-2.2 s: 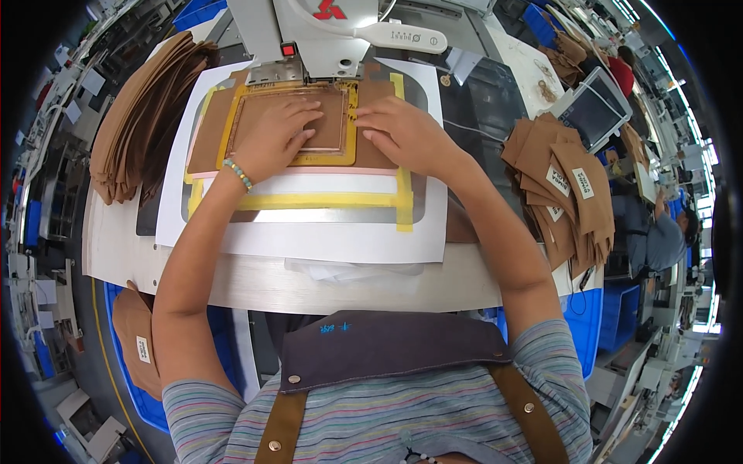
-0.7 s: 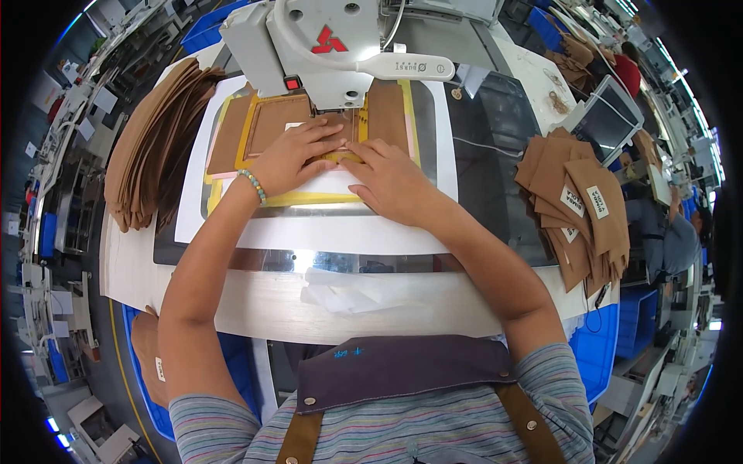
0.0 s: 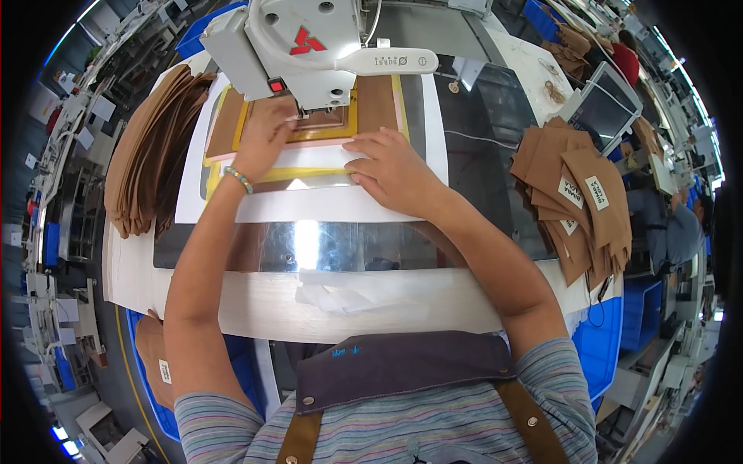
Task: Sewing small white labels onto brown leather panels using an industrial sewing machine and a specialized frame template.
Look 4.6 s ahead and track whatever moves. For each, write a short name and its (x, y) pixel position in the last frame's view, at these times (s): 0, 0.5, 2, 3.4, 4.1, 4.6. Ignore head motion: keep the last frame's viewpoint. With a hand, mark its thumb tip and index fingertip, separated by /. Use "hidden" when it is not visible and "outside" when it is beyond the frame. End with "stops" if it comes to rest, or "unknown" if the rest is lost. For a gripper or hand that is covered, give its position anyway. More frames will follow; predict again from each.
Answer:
brown panel with labeled pocket: (302, 114) (303, 117) (288, 123) (172, 364) (160, 357) (160, 357)
translucent white strip: hidden hidden (413, 217) (431, 230) (394, 165) (431, 110)
left hand: (291, 126)/(299, 111) (230, 132)/(225, 117) (203, 139)/(207, 148) (177, 322)/(165, 322) (298, 195)/(299, 173) (328, 159)/(322, 151)
right hand: (356, 180)/(352, 171) (371, 166)/(359, 150) (403, 178)/(390, 183) (422, 182)/(408, 195) (382, 157)/(378, 156) (403, 96)/(405, 97)

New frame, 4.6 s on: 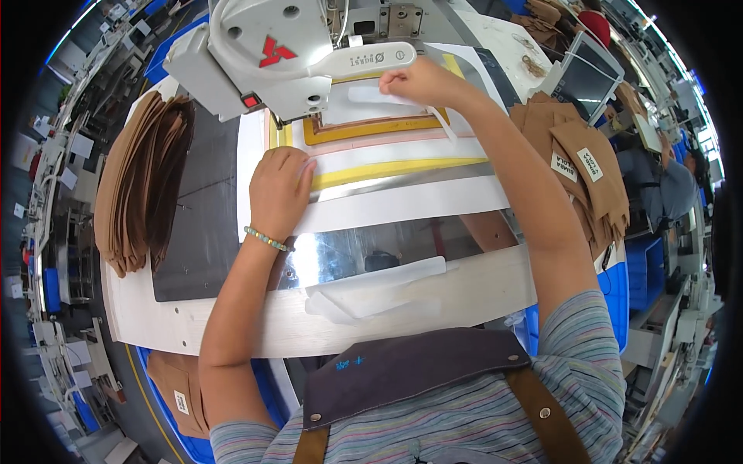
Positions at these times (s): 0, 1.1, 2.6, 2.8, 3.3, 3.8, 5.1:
large brown panel: hidden hidden hidden hidden hidden (104, 190) (133, 177)
translucent white strip: (412, 102) (380, 108) (371, 112) (368, 116) (373, 112) hidden hidden
left hand: (313, 167)/(306, 160) (326, 168)/(309, 142) (326, 167)/(309, 141) (333, 168)/(315, 140) outside outside/(316, 449) (170, 179)/(171, 173)
right hand: (382, 92)/(383, 93) (412, 103)/(409, 101) (353, 85)/(350, 98) (343, 112)/(338, 120) (646, 414)/(621, 439) (509, 375)/(497, 393) (387, 212)/(386, 209)

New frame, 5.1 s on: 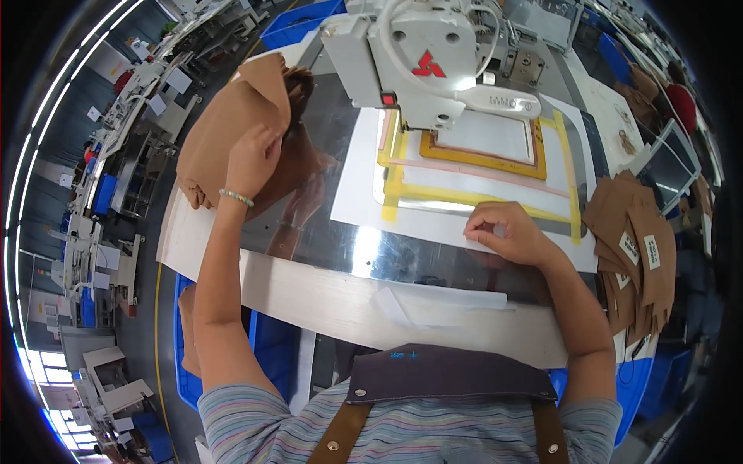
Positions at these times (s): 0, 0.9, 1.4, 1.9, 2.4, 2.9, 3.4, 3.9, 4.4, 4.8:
large brown panel: (238, 125) (313, 163) (449, 136) (499, 144) (500, 140) (484, 141) (483, 140) (483, 139) (488, 140) (487, 144)
small brown piece with white label: (652, 255) (652, 255) (652, 255) (652, 255) (652, 255) (652, 255) (652, 255) (658, 265) (651, 205) (497, 135)
left hand: (276, 140)/(278, 135) (238, 231)/(242, 223) (335, 159)/(349, 147) (385, 176)/(402, 157) (387, 180)/(396, 152) (392, 179)/(396, 149) (387, 176)/(389, 153) (376, 170)/(383, 150) (378, 168)/(385, 143) (405, 143)/(410, 127)
right hand: (472, 238)/(471, 235) (390, 183)/(387, 179) (516, 194)/(516, 191) (552, 203)/(559, 184) (549, 207)/(560, 185) (552, 209)/(560, 183) (553, 209)/(559, 184) (625, 195)/(630, 182) (657, 202)/(662, 205) (492, 124)/(489, 120)

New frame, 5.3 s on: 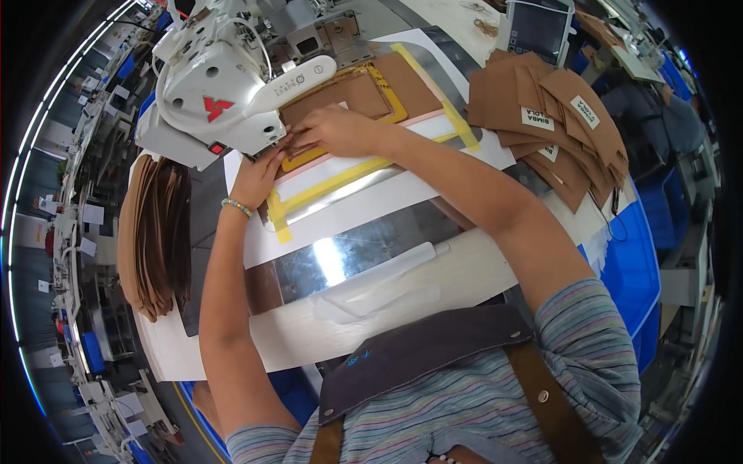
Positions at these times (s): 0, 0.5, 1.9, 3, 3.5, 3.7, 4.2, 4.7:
large brown panel: (354, 116) (346, 113) (336, 118) (348, 153) (350, 155) (350, 153) (347, 157) (335, 159)
small brown piece with white label: (337, 109) (336, 107) (324, 113) (338, 147) (347, 155) (345, 156) (343, 158) (333, 161)
left hand: (282, 153)/(289, 138) (284, 144)/(286, 122) (254, 148)/(258, 134) (243, 177)/(248, 171) (279, 191)/(288, 176) (300, 194)/(307, 166) (310, 196)/(312, 167) (314, 190)/(315, 164)
right hand: (313, 144)/(297, 147) (310, 146)/(292, 148) (310, 144)/(288, 152) (313, 149)/(291, 152) (383, 135)/(362, 130) (402, 135)/(384, 125) (402, 137)/(378, 121) (392, 137)/(370, 122)

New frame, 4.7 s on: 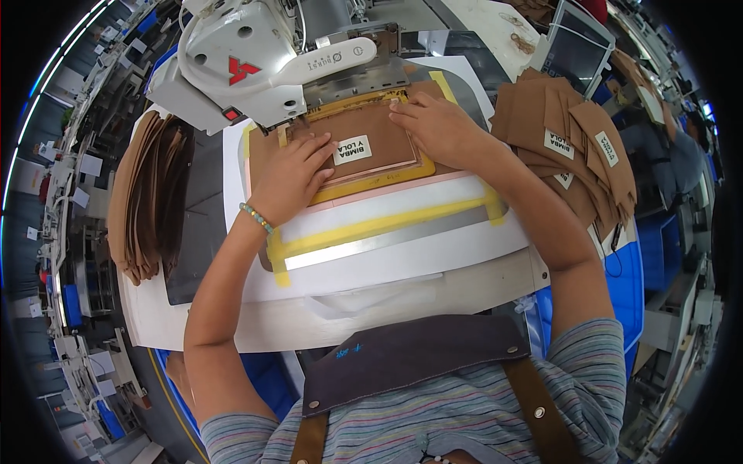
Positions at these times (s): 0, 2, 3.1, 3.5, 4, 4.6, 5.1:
large brown panel: (354, 144) (269, 174) (267, 165) (263, 148) (264, 132) (270, 131) (292, 117)
small brown piece with white label: (352, 146) (263, 171) (259, 164) (255, 148) (257, 131) (257, 135) (279, 118)
left hand: (328, 172)/(333, 145) (280, 193)/(287, 171) (296, 193)/(307, 168) (294, 172)/(305, 149) (293, 142)/(303, 126) (205, 158)/(200, 147) (218, 156)/(208, 147)
right hand: (415, 133)/(395, 114) (339, 174)/(317, 166) (332, 201)/(315, 181) (328, 193)/(314, 167) (460, 344)/(416, 349) (620, 433)/(600, 449) (560, 420)/(544, 430)

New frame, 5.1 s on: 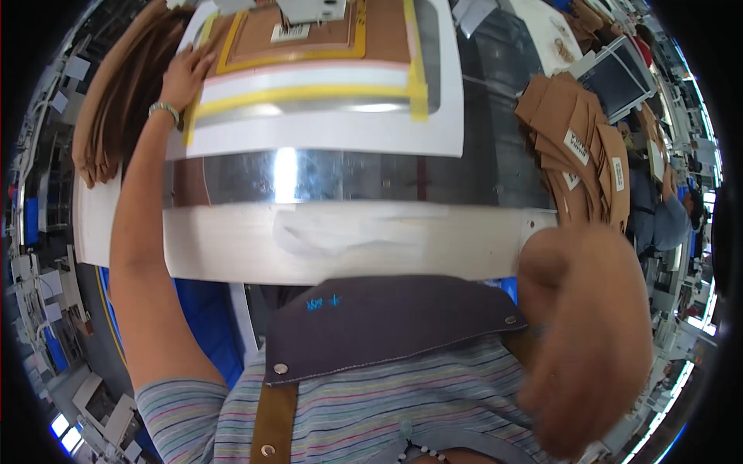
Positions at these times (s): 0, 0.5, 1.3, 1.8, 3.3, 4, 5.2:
large brown panel: (304, 35) (353, 57) (121, 165) (155, 338) (130, 326) stops
small brown piece with white label: (290, 32) (220, 66) (113, 157) (153, 350) (139, 343) stops
translucent white strip: hidden (303, 243) (393, 111) (400, 82) (389, 84) (373, 38) (389, 41)
translucent white strip: hidden hidden (412, 173) (410, 129) (346, 104) (362, 167) (362, 167)
bent translucent white strip: hidden hidden (434, 202) (387, 196) stops
left hand: (208, 64)/(199, 54) (269, 46)/(251, 40) (59, 226)/(50, 217) (174, 382)/(166, 385) (360, 101)/(356, 96) (310, 96)/(311, 67) (323, 91)/(310, 58)
right hand: (566, 405)/(548, 414) (315, 276)/(314, 248) (394, 101)/(386, 102) (399, 70)/(391, 67) (411, 43)/(392, 48) (373, 46)/(371, 41) (428, 46)/(425, 42)

